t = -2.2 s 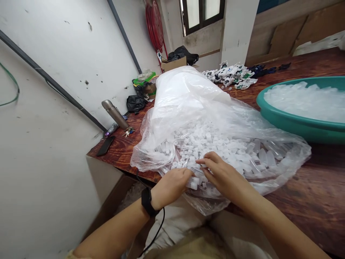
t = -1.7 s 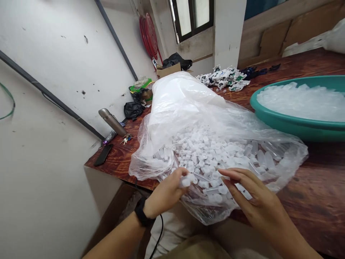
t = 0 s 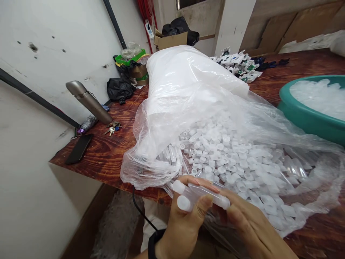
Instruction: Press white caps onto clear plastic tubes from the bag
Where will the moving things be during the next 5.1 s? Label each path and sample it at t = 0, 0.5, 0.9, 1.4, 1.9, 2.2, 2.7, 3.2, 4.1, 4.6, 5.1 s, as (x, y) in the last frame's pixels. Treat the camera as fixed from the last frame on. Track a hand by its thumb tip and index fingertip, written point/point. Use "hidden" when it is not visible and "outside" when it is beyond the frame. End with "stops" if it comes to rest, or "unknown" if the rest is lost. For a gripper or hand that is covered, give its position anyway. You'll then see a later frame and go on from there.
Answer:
bunch of capped clear tubes: (183, 197) (184, 189) (179, 152) (179, 153) (179, 153) (185, 168) (198, 199) (204, 199) (188, 149) (194, 178) (198, 187)
clear plastic tube: (206, 194) (205, 187) hidden hidden hidden hidden hidden hidden hidden hidden hidden
clear plastic tube: hidden hidden hidden hidden (192, 164) (204, 173) (215, 194) hidden hidden hidden hidden
white plastic cap: hidden hidden hidden hidden (220, 156) (218, 172) hidden hidden hidden hidden hidden
left hand: (207, 193)/(200, 186) (208, 185)/(204, 181) (198, 154)/(198, 152) (189, 139)/(197, 141) (199, 148)/(195, 159) (210, 179)/(199, 170) (205, 200)/(206, 189) (201, 193)/(212, 182) (188, 152)/(186, 150) (210, 183)/(201, 178) (200, 184)/(204, 179)

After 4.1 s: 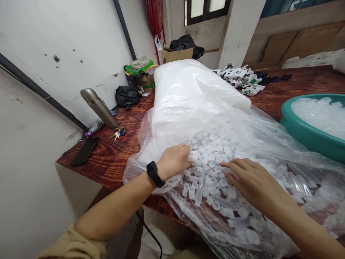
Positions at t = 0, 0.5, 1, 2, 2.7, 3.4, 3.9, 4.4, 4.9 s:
bunch of capped clear tubes: (191, 158) (196, 188) (199, 198) (206, 219) (195, 228) hidden hidden hidden hidden
clear plastic tube: hidden (213, 187) (213, 193) (219, 204) (209, 216) hidden hidden hidden hidden
clear plastic tube: hidden hidden hidden hidden hidden hidden hidden (202, 168) (203, 188)
white plastic cap: hidden hidden hidden hidden hidden hidden hidden (234, 183) (222, 197)
left hand: (190, 161)/(188, 160) (211, 195)/(203, 189) (202, 196)/(206, 191) (199, 195)/(210, 198) (195, 209)/(199, 212) (108, 220)/(109, 215) (198, 171)/(198, 169) (207, 169)/(207, 163) (210, 188)/(206, 183)
right hand: (228, 172)/(220, 165) (225, 187)/(219, 181) (228, 200)/(211, 188) (229, 208)/(214, 190) (214, 220)/(199, 208) (211, 180)/(192, 175) (223, 173)/(212, 164) (231, 188)/(227, 178) (224, 202)/(219, 192)

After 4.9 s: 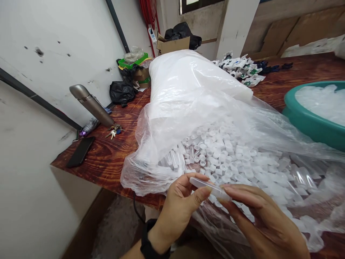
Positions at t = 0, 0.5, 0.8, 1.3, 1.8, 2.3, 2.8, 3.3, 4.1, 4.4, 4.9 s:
clear plastic tube: (205, 186) (210, 199) (210, 197) (207, 199) hidden hidden hidden hidden hidden hidden hidden
white plastic cap: (225, 195) (230, 208) (230, 208) (227, 208) hidden hidden hidden hidden hidden hidden hidden
clear plastic tube: hidden hidden hidden hidden hidden (187, 167) (202, 192) (210, 201) hidden hidden hidden
white plastic cap: hidden hidden hidden hidden hidden (219, 167) (215, 194) (225, 203) hidden hidden hidden
bunch of capped clear tubes: hidden hidden hidden hidden hidden hidden hidden hidden (210, 200) (189, 160) (199, 171)
left hand: (212, 187)/(208, 181) (218, 201)/(213, 192) (218, 201)/(212, 191) (213, 198)/(213, 193) (170, 159)/(182, 157) (186, 170)/(189, 164) (206, 200)/(205, 188) (214, 209)/(208, 198) (206, 202)/(213, 193) (188, 165)/(188, 159) (213, 178)/(208, 170)
right hand: (227, 199)/(222, 189) (235, 209)/(223, 185) (233, 209)/(222, 184) (232, 218)/(221, 190) (220, 172)/(203, 165) (218, 169)/(210, 164) (221, 200)/(207, 188) (221, 204)/(207, 186) (219, 190)/(206, 179) (224, 161)/(213, 153) (229, 167)/(222, 159)

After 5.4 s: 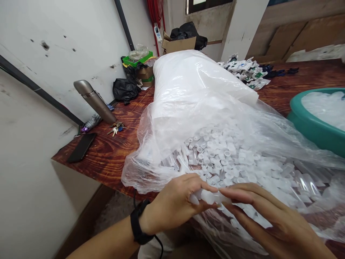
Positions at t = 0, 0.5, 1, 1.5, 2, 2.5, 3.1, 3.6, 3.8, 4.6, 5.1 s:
bunch of capped clear tubes: (204, 196) (206, 207) (202, 196) (188, 163) (192, 176) (187, 179) (186, 184) (191, 188) (188, 188) (193, 175) (196, 169)
clear plastic tube: hidden hidden hidden hidden (208, 177) (207, 182) (206, 187) (213, 193) (208, 191) hidden hidden
white plastic cap: hidden hidden hidden hidden (221, 182) (222, 192) (225, 197) (231, 205) (224, 199) hidden hidden
left hand: (215, 204)/(216, 192) (207, 210)/(217, 204) (193, 193)/(203, 191) (184, 166)/(186, 165) (214, 168)/(208, 170) (212, 178)/(200, 173) (210, 182)/(198, 177) (212, 187)/(201, 180) (210, 185)/(201, 179) (178, 149)/(186, 150) (202, 175)/(200, 166)
right hand: (231, 207)/(219, 192) (227, 214)/(213, 191) (227, 195)/(214, 181) (232, 169)/(222, 161) (223, 186)/(217, 175) (222, 195)/(219, 179) (226, 202)/(225, 189) (232, 200)/(221, 182) (227, 200)/(218, 184) (243, 190)/(230, 179) (245, 180)/(235, 170)

